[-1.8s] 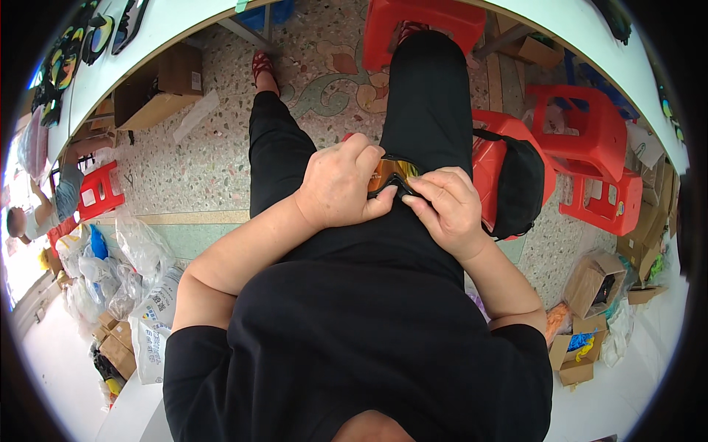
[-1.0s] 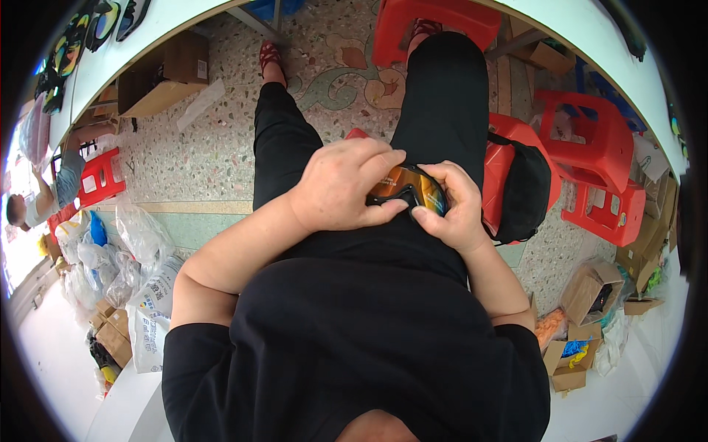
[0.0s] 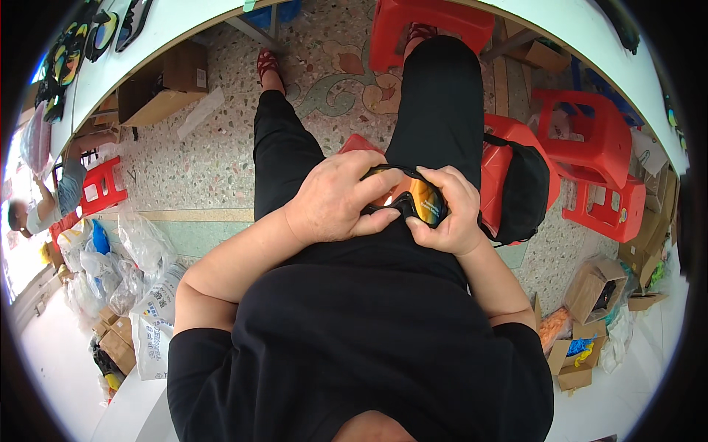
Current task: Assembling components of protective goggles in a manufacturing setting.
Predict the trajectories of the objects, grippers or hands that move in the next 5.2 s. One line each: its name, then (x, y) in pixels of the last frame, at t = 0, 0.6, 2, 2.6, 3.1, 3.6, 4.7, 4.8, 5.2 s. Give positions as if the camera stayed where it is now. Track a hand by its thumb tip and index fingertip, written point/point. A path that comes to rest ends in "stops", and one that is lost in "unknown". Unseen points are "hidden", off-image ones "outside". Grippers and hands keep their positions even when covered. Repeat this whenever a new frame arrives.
black goggles with mirrored lens: (407, 192) (410, 189) (420, 184) (417, 179) (408, 182) (408, 180) (332, 74) (326, 58) (294, 6)
left hand: (390, 214)/(395, 177) (400, 200)/(404, 172) (405, 201)/(415, 169) (406, 191)/(410, 155) (401, 182)/(398, 156) (399, 161)/(392, 163) (351, 116)/(310, 70) (343, 93)/(301, 60) (309, 23)/(288, 29)
right hand: (408, 217)/(423, 171) (411, 225)/(412, 175) (419, 200)/(422, 175) (410, 212)/(420, 162) (405, 208)/(413, 167) (399, 199)/(414, 163) (354, 90)/(314, 34) (347, 71)/(304, 20) outside

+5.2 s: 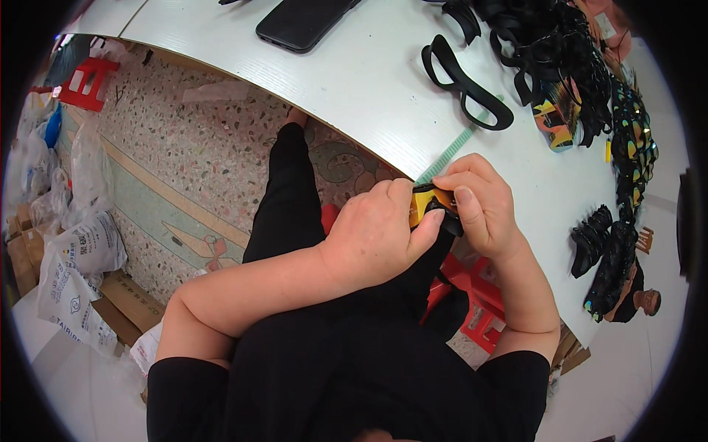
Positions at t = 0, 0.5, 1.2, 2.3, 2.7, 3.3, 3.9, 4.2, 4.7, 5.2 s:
black goggles with mirrored lens: (431, 202) (436, 193) (421, 212) (365, 282) (360, 280) (394, 274) (565, 244) (560, 247) (579, 241) (588, 236)
left hand: (427, 218)/(407, 196) (429, 194)/(406, 207) (411, 229)/(397, 206) (355, 299)/(361, 261) (353, 287)/(362, 262) (369, 272)/(374, 245) (367, 264)/(367, 253) (365, 267)/(364, 254) stops
right hand: (457, 191)/(441, 181) (447, 167)/(447, 180) (423, 229)/(434, 200) (367, 297)/(379, 266) (359, 288)/(373, 265) (418, 297)/(427, 278) (563, 267)/(567, 270) (557, 265)/(575, 277) (563, 225)/(591, 234) (569, 216)/(600, 232)

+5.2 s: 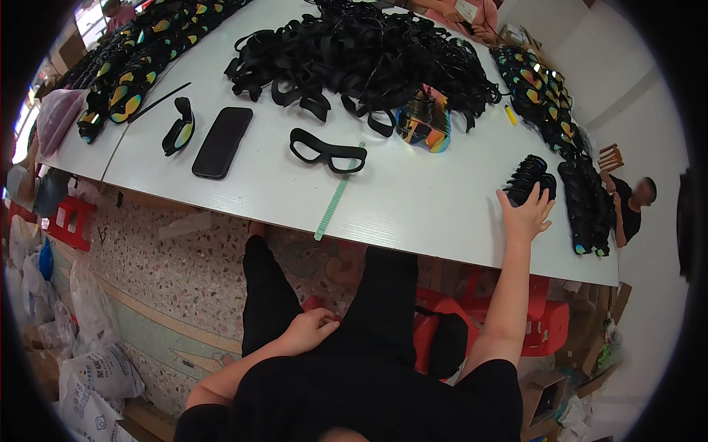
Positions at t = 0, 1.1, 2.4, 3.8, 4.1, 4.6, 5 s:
black goggles with mirrored lens: (524, 193) (523, 208) stops
black padded goggle frame: (327, 152) (330, 146) (353, 297) (352, 300) (349, 304) stops
iridescent goggle lens: hidden (437, 151) (368, 299) (366, 300) (357, 308) stops
left hand: (336, 324)/(333, 318) (365, 183)/(355, 165) (351, 271)/(354, 277) (342, 291)/(350, 282) (348, 322)/(359, 288) (347, 329)/(361, 289) (346, 331)/(359, 293)
right hand: (498, 192)/(536, 182) (433, 153)/(437, 139) (370, 315)/(382, 295) (368, 315)/(379, 293) (363, 320)/(372, 299) stops

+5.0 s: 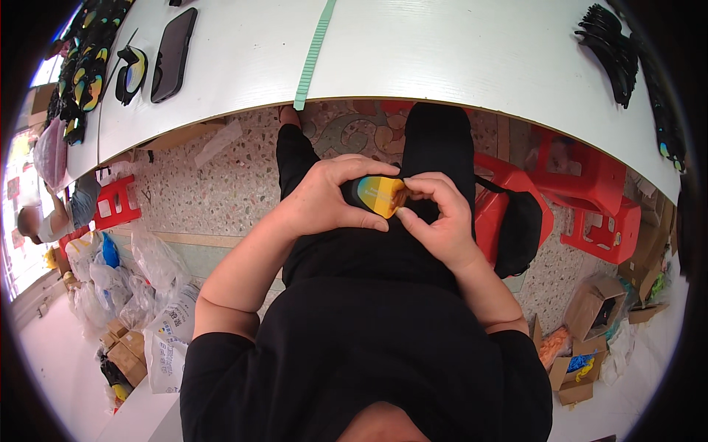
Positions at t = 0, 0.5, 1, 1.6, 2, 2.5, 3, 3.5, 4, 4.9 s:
black padded goggle frame: (383, 192) (388, 202) (387, 198) (379, 193) (383, 198) (378, 194) (375, 194) (376, 189) (377, 179) (387, 180)
iridescent goggle lens: (389, 194) (387, 205) (387, 200) (379, 189) (383, 197) (380, 192) (376, 187) (376, 182) (376, 175) (388, 173)
left hand: (379, 228)/(392, 171) (369, 245)/(383, 180) (368, 229)/(378, 171) (363, 215)/(369, 160) (382, 221)/(377, 180) (369, 203)/(361, 169) (359, 195)/(351, 169) (357, 189)/(350, 167) (368, 191)/(349, 164) (386, 193)/(363, 170)
right hand: (400, 211)/(410, 183) (411, 209)/(398, 180) (410, 201)/(400, 182) (394, 229)/(402, 183) (404, 237)/(400, 183) (437, 182)/(402, 175) (431, 181)/(403, 170) (439, 185)/(416, 174) (437, 181)/(411, 161) (422, 183)/(417, 186)

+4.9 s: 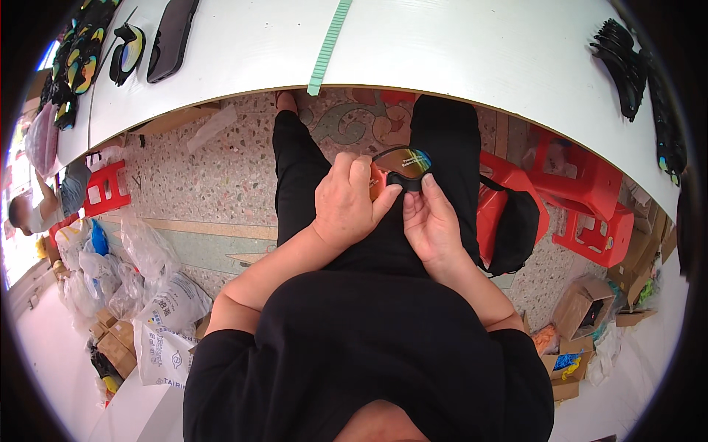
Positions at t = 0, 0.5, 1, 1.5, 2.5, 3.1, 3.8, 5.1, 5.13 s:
black padded goggle frame: (394, 172) (403, 180) (405, 180) (392, 176) (402, 193) (395, 185) (371, 163) stops
iridescent goggle lens: (395, 166) (403, 173) (404, 174) (394, 172) (404, 192) (397, 180) (374, 157) hidden hidden
left hand: (392, 186)/(370, 161) (408, 204)/(379, 171) (411, 206)/(380, 170) (386, 186)/(372, 166) (391, 200)/(383, 176) (336, 143)/(348, 135) (382, 164)/(383, 161) (386, 195)/(384, 185) (388, 195)/(386, 184)
right hand: (428, 178)/(423, 181) (405, 191)/(409, 175) (401, 186)/(404, 173) (415, 219)/(431, 217) (404, 212)/(410, 173) (407, 205)/(420, 174) (383, 195)/(398, 159) unknown

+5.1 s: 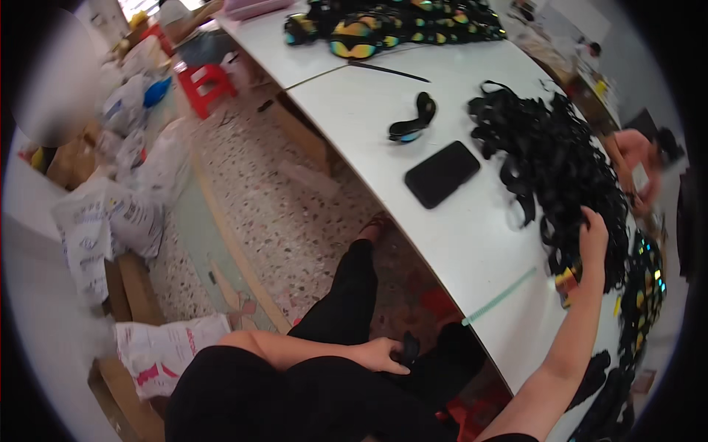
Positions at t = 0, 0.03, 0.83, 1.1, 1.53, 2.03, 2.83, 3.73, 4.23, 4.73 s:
black padded goggle frame: (408, 349) (410, 350) (425, 343) (436, 363) (430, 376) (438, 367) (428, 399) stops
iridescent goggle lens: hidden hidden hidden (439, 366) (436, 379) (445, 365) (432, 398) (424, 398) stops
thin black goggle rim: (584, 215) (584, 217) (458, 357) (444, 374) (435, 386) (436, 377) (434, 400) (424, 403) stops
left hand: (408, 372)/(405, 363) (408, 372)/(405, 364) (427, 370)/(430, 361) (434, 387)/(439, 376) (423, 400)/(437, 387) (441, 383)/(445, 378) (441, 387)/(446, 371) (427, 397)/(435, 383) (428, 397)/(440, 382) (432, 390)/(435, 387)
right hand: (586, 220)/(583, 204) (587, 219)/(585, 204) (464, 376)/(462, 365) (448, 388)/(458, 378) (442, 393)/(447, 383) (425, 390)/(425, 383) (448, 395)/(453, 388) (428, 406)/(436, 403) (429, 402)/(436, 391) (428, 400)/(435, 390)

